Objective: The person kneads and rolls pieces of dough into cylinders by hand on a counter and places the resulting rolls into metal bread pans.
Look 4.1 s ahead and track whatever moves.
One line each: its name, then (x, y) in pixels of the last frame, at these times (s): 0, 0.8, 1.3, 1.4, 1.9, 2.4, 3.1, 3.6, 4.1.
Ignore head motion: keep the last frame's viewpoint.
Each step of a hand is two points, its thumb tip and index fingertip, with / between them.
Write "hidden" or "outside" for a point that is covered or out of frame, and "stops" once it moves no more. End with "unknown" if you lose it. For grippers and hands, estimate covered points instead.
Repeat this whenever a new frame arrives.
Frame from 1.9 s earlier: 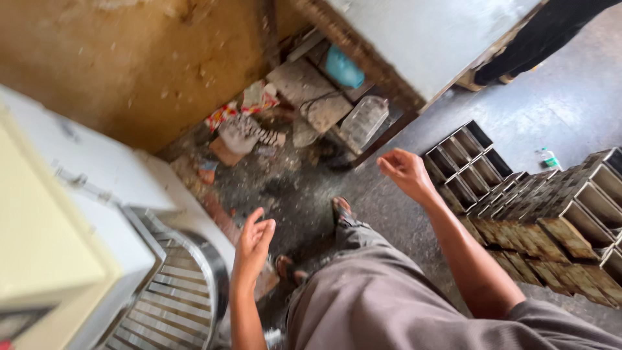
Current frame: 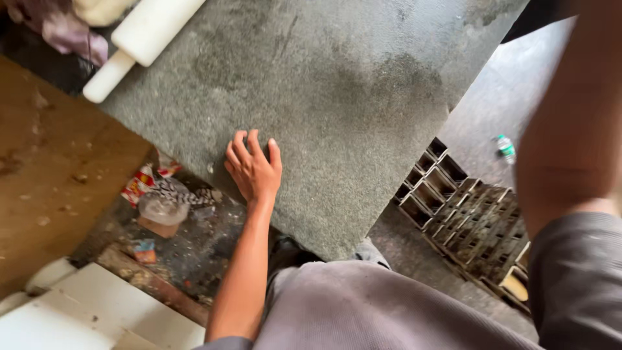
piece of pale dough: hidden (370, 131) (366, 146) (355, 151) (358, 165) (347, 165) (346, 155) (355, 133) (342, 138)
left hand: (271, 142)/(254, 133) (270, 143)/(254, 133) (375, 85)/(374, 61) (366, 106)/(375, 75) (355, 127)/(352, 101) (294, 144)/(285, 135) (302, 156)/(291, 139) (361, 82)/(356, 73) (347, 110)/(345, 105)
right hand: outside/(400, 10) (372, 94)/(380, 100) (395, 75)/(402, 61) (377, 103)/(397, 83) (376, 140)/(397, 119) (389, 177)/(396, 169) (387, 162)/(397, 142) (394, 79)/(400, 72) (356, 98)/(358, 93)

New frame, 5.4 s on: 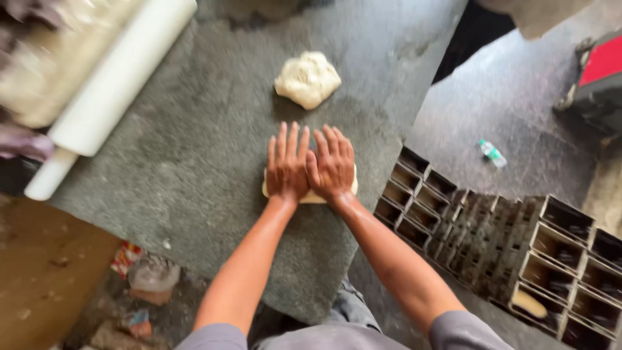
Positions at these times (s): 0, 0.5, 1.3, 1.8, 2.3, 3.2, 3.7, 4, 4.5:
piece of pale dough: (310, 187) (315, 206) (318, 145) (294, 130) (302, 198) (559, 272) (557, 243) stops
left hand: (310, 148)/(303, 124) (314, 211)/(318, 186) (317, 105)/(310, 97) (306, 107)/(279, 78) (285, 215)/(256, 173) (537, 276)/(527, 257) (459, 235)/(460, 213) (428, 231)/(417, 212) (306, 189)/(289, 179)
right hand: (308, 153)/(318, 131) (305, 214)/(325, 176) (331, 111)/(338, 93) (309, 87)/(328, 56) (341, 207)/(333, 171) (564, 287)/(580, 276) (483, 253)/(490, 253) (483, 253)/(489, 258) (409, 187)/(412, 181)

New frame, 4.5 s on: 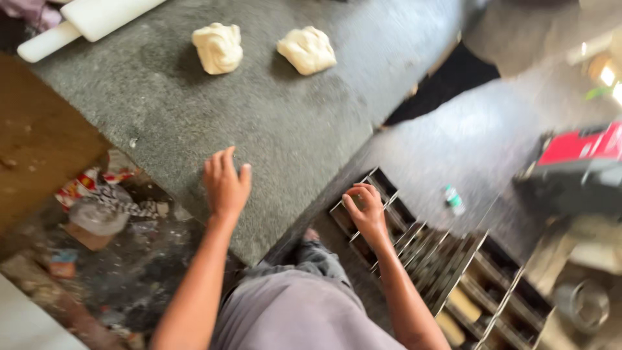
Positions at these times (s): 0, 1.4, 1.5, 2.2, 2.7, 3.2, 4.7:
piece of pale dough: (307, 51) (279, 119) (265, 132) (270, 222) (291, 213) hidden (331, 128)
left hand: (246, 164)/(232, 147) (233, 194)/(219, 183) (228, 193)/(216, 184) (257, 187)/(264, 179) (305, 201)/(283, 182) (206, 172)/(191, 167) (327, 123)/(329, 97)
right hand: (346, 198)/(350, 194) (273, 111)/(284, 99) (259, 129)/(264, 122) (292, 213)/(285, 192) (304, 174)/(273, 185) unknown

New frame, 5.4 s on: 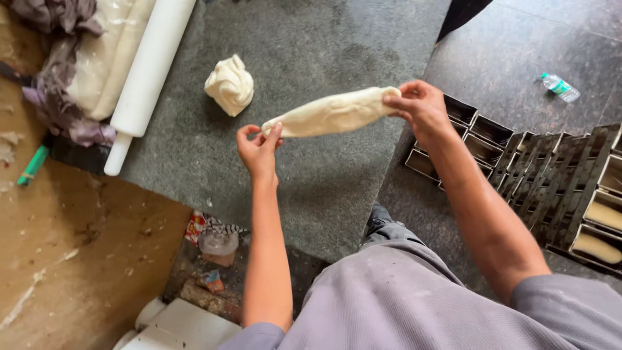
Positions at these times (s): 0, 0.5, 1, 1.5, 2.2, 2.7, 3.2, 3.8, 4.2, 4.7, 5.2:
piece of pale dough: (332, 113) (347, 104) (339, 106) (335, 110) (341, 111) (341, 115) (335, 133) (333, 118) (328, 96) (319, 125) (513, 178)
left hand: (286, 122)/(271, 123) (345, 80)/(330, 82) (337, 72)/(332, 68) (336, 118)/(333, 116) (336, 79)/(322, 58) (342, 130)/(342, 101) (340, 156)/(334, 142) (333, 102)/(318, 89) (324, 84)/(303, 65) (305, 145)/(295, 124) (489, 176)/(489, 155)
right hand: (382, 99)/(390, 92) (343, 60)/(341, 59) (335, 56)/(336, 51) (327, 116)/(334, 105) (338, 74)/(350, 50) (332, 134)/(346, 98) (331, 159)/(340, 126) (335, 106)/(340, 86) (329, 88)/(340, 64) (345, 138)/(348, 118) (551, 194)/(552, 179)

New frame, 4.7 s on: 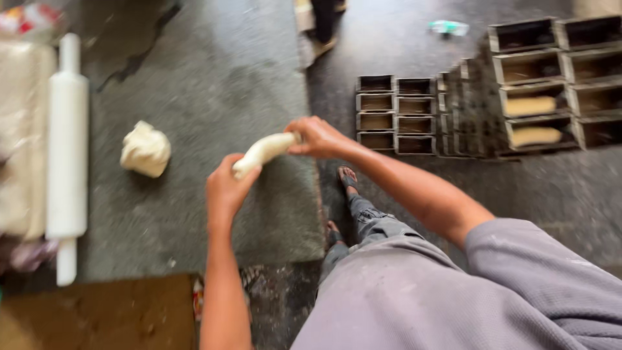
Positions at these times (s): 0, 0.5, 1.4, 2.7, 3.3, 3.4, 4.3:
piece of pale dough: (264, 150) (455, 122) (528, 69) stops
piece of pale dough: (146, 150) (146, 150) (146, 150) (266, 177) (257, 208) (243, 206) (239, 189)
left hand: (258, 173)/(241, 158) (431, 130)/(422, 112) (419, 121)/(404, 107) (234, 187)/(241, 170) (243, 230)/(243, 218) (221, 233)/(238, 210) (225, 189)/(220, 183)
right hand: (292, 151)/(288, 132) (488, 123)/(483, 110) (476, 142)/(487, 132) (314, 159)/(308, 161) (264, 220)/(234, 190) (268, 219)/(233, 182) (283, 169)/(268, 153)

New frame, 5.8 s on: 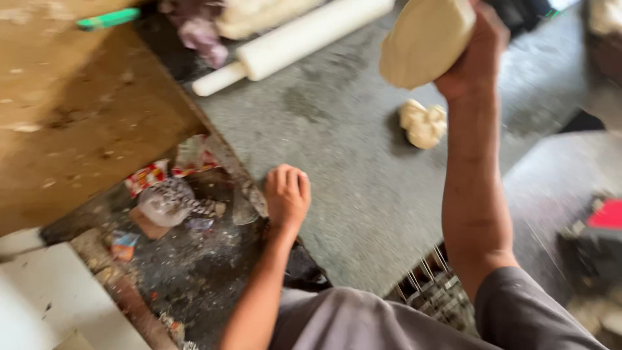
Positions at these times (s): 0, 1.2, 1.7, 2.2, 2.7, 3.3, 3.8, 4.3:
piece of pale dough: (426, 41) (447, 191) (426, 163) (400, 164) (386, 197) (381, 216) (377, 209) (392, 197)
left hand: (305, 170)/(301, 171) (307, 169)/(302, 171) (310, 168)/(304, 168) (306, 169)/(301, 169) (404, 161)/(405, 141) (378, 180)/(381, 162) (329, 187)/(321, 171) (383, 211)/(386, 197)
right hand: (477, 4)/(459, 3) (446, 162)/(446, 161) (392, 177)/(404, 175) (407, 143)/(416, 140) (421, 149)/(421, 143) (405, 193)/(420, 178) (424, 228)/(434, 230) (391, 216)/(409, 190)

